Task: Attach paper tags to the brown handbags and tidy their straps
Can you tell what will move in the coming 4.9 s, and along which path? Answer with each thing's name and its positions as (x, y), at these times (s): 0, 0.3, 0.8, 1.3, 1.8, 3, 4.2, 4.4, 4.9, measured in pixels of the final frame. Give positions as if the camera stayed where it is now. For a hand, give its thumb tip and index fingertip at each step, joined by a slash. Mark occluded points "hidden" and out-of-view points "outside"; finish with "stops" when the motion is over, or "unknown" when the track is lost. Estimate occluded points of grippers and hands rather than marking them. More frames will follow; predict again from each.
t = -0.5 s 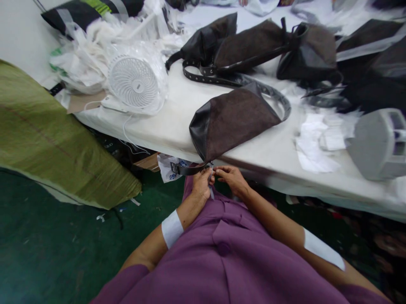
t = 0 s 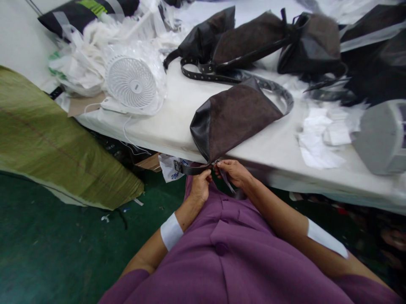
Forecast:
right hand: (216, 165)/(216, 167) (216, 165)/(214, 167) (218, 168)/(215, 166) (218, 167)/(218, 170) (223, 164)/(223, 169) (225, 168)/(222, 163) (222, 166)/(224, 171) stops

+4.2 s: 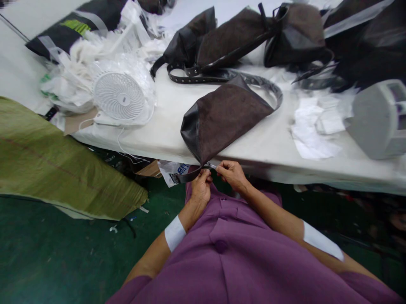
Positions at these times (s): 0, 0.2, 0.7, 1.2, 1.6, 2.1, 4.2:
left hand: (210, 170)/(207, 172) (211, 171)/(207, 172) (219, 172)/(214, 172) (220, 171)/(215, 172) (218, 166)/(215, 167) (219, 165)/(215, 165) (179, 132)/(180, 130)
right hand: (216, 168)/(219, 173) (219, 167)/(219, 172) (219, 169)/(220, 174) (223, 169)/(222, 172) (221, 170)/(220, 168) (219, 167)/(217, 167) (225, 164)/(224, 167)

